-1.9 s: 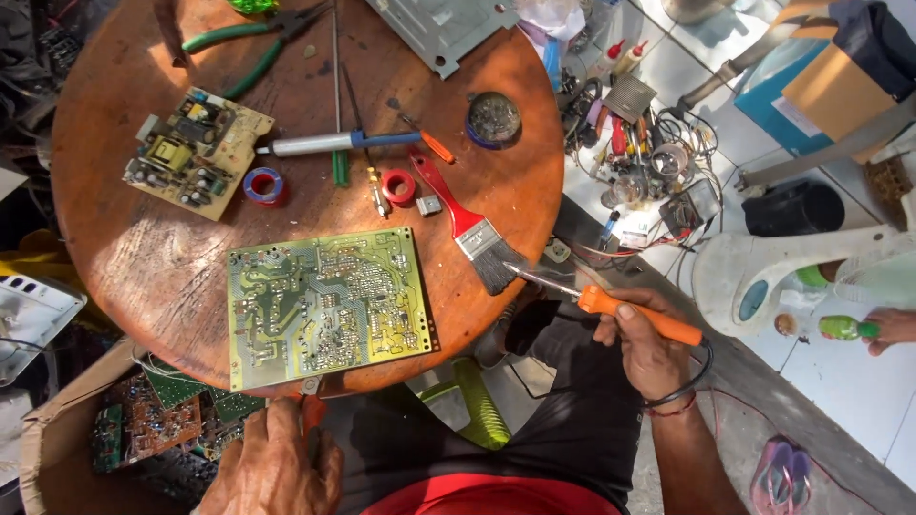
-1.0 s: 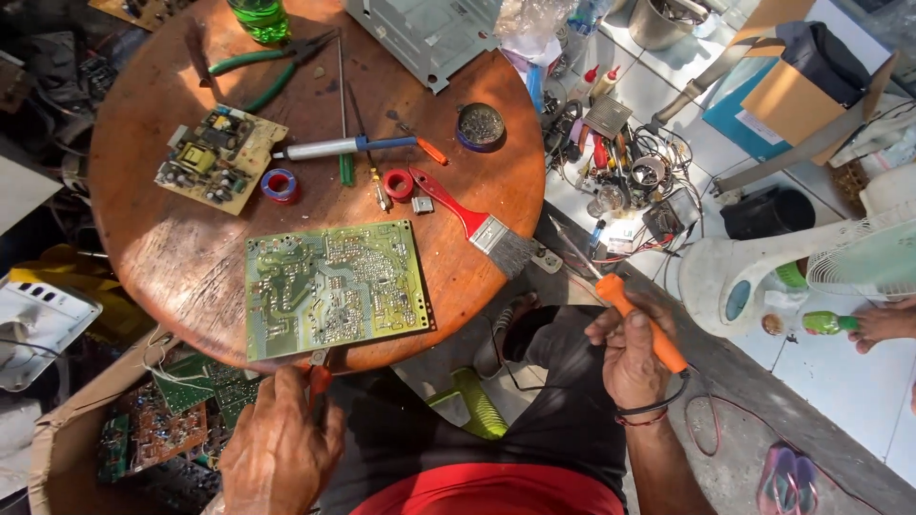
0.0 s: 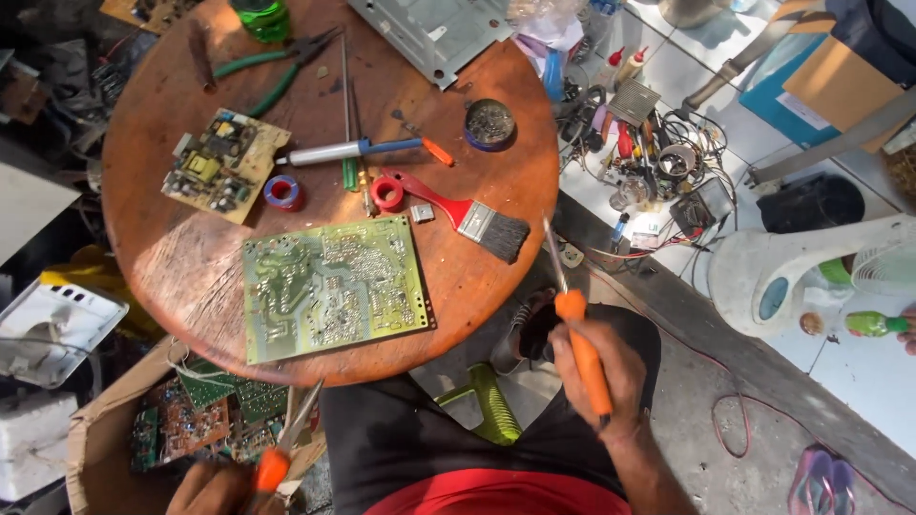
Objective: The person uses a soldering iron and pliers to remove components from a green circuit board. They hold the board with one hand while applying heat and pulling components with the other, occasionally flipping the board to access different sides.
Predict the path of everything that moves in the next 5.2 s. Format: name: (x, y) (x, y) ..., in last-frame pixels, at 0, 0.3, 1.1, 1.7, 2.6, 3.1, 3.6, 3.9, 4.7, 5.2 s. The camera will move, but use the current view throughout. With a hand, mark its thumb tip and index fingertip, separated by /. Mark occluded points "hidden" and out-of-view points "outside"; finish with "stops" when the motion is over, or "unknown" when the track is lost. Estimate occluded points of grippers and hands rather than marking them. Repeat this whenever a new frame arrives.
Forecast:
orange soldering iron: (574, 322) (571, 324) (537, 323) (596, 386) (568, 398) (528, 431) (534, 341) (539, 363) (599, 378) (495, 404)
orange-handled pliers: (276, 458) (428, 273) (460, 245) (460, 251) (385, 444) (352, 432) (451, 271) (449, 267) (358, 406) (322, 464)
left hand: (277, 473)/(268, 481) (434, 311)/(415, 305) (455, 283)/(447, 266) (451, 281)/(444, 274) (384, 483)/(386, 464) (356, 475)/(351, 454) (443, 304)/(444, 302) (436, 309)/(435, 297) (367, 441)/(356, 413) (330, 489)/outside
right hand: (561, 342)/(568, 324) (554, 357)/(567, 325) (525, 339)/(534, 314) (599, 409)/(603, 385) (607, 419)/(588, 393) (523, 476)/(529, 455) (527, 366)/(534, 349) (538, 400)/(540, 378) (640, 401)/(623, 377) (507, 435)/(507, 405)

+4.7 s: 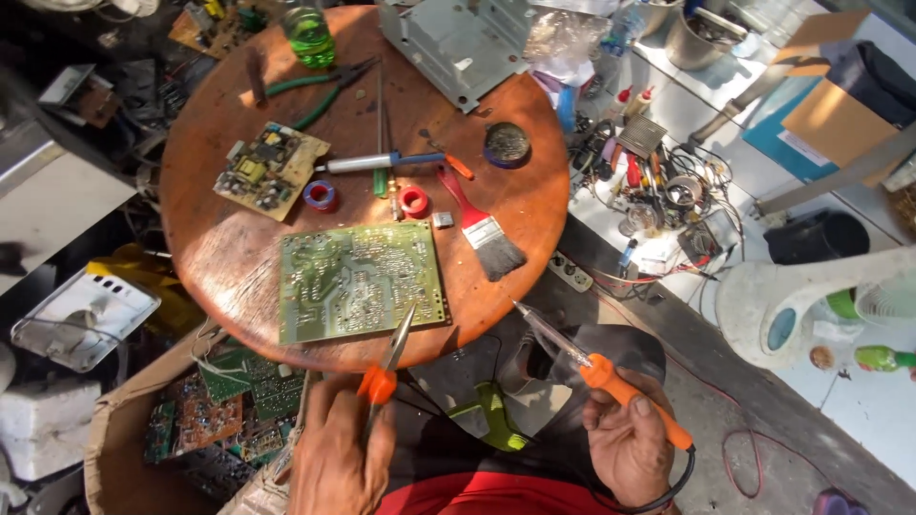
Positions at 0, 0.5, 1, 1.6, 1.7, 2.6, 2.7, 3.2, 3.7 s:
orange soldering iron: (603, 376) (504, 387) (490, 381) (430, 369) (419, 369) (453, 392) (462, 387) (549, 339) (360, 314)
orange-handled pliers: (379, 381) (340, 439) (321, 397) (327, 389) (330, 391) (353, 403) (348, 402) (315, 438) (256, 390)
large green circuit board: (361, 282) (361, 282) (361, 282) (361, 282) (361, 282) (360, 286) (355, 283) (325, 321) (329, 428)
left hand: (386, 411)/(377, 388) (347, 461)/(335, 494) (319, 417)/(306, 455) (323, 410)/(322, 430) (328, 411)/(328, 421) (356, 421)/(361, 429) (348, 420)/(359, 432) (296, 428)/(308, 466) (260, 404)/(262, 383)
right hand: (641, 397)/(625, 376) (515, 415)/(515, 389) (501, 411)/(501, 382) (437, 399)/(432, 372) (424, 394)/(422, 369) (461, 416)/(463, 390) (468, 426)/(466, 394) (537, 367)/(529, 342) (369, 377)/(352, 337)

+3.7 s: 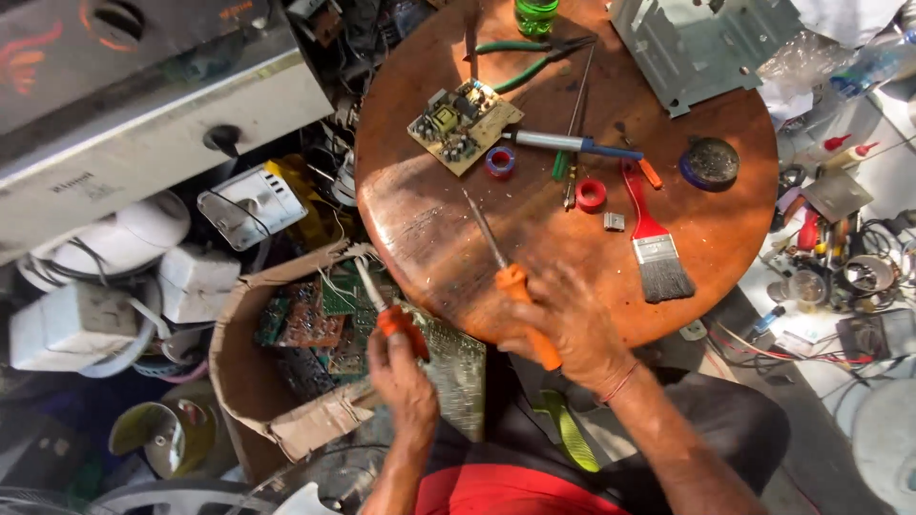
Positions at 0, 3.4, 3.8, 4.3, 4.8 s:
orange soldering iron: (514, 286) (647, 269) (685, 353) (634, 342) (568, 290)
orange-handled pliers: (392, 318) (593, 296) (626, 378) (586, 374) (533, 313)
large green circuit board: (455, 379) (381, 358) (489, 255) (498, 231) (484, 218)
left hand: (394, 331)/(397, 313) (352, 413)/(323, 384) (417, 269)/(415, 267) (408, 233)/(419, 223) (448, 260)/(434, 240)
right hand: (499, 347)/(503, 305) (587, 325)/(617, 297) (624, 408)/(669, 379) (577, 392)/(611, 356) (517, 323)/(541, 303)

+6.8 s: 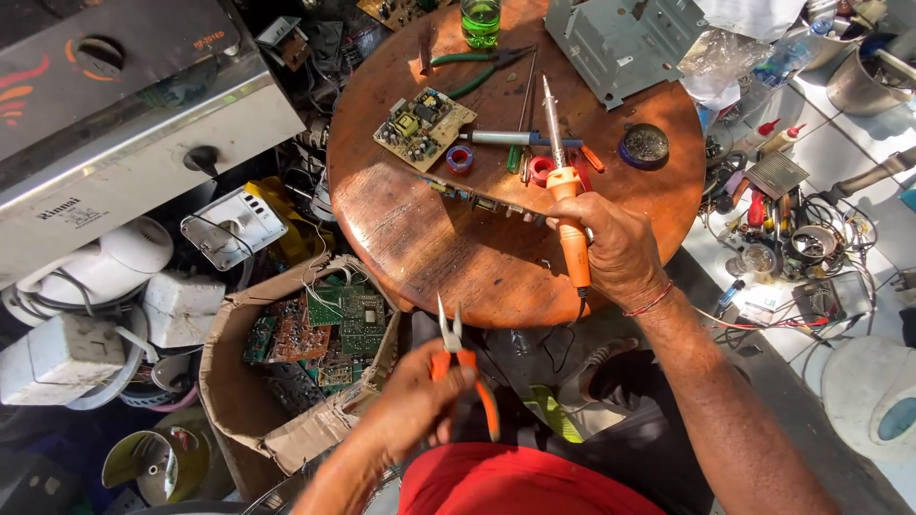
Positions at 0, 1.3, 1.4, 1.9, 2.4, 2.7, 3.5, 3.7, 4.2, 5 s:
orange soldering iron: (565, 190) (575, 231) (573, 233) (576, 288) (587, 318) (582, 322) (562, 387) (556, 384) stops
orange-handled pliers: (458, 366) (463, 293) (467, 296) (474, 335) (487, 367) (491, 377) stops
large green circuit board: (487, 202) (493, 222) (492, 222) (496, 254) (502, 276) (498, 280) stops
left hand: (478, 375)/(475, 361) (479, 279)/(484, 290) (481, 281)/(488, 293) (473, 315)/(494, 321) (470, 363)/(497, 343) (486, 356)/(490, 344) (482, 363)/(485, 364) stops
right hand: (554, 219)/(552, 209) (552, 297)/(567, 251) (557, 286)/(567, 254) (576, 314)/(567, 305) (579, 343)/(577, 337) (574, 347)/(573, 341) (564, 419)/(572, 385) stops

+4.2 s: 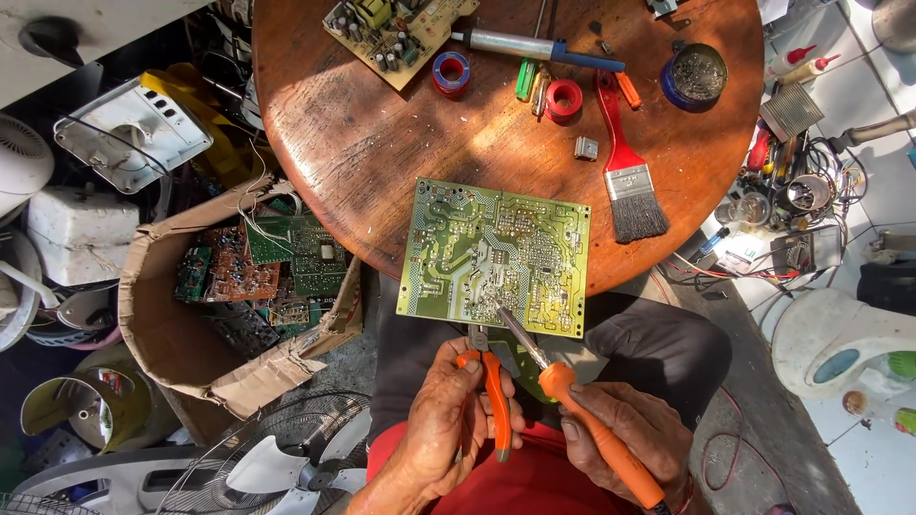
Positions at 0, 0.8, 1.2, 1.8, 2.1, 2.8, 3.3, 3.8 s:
right hand: (568, 428)/(581, 389) (565, 429)/(578, 392) (567, 426)/(578, 392) (565, 430)/(577, 395) (564, 433)/(577, 391) (557, 435)/(569, 404) (566, 433)/(578, 395) (576, 418)/(580, 389)

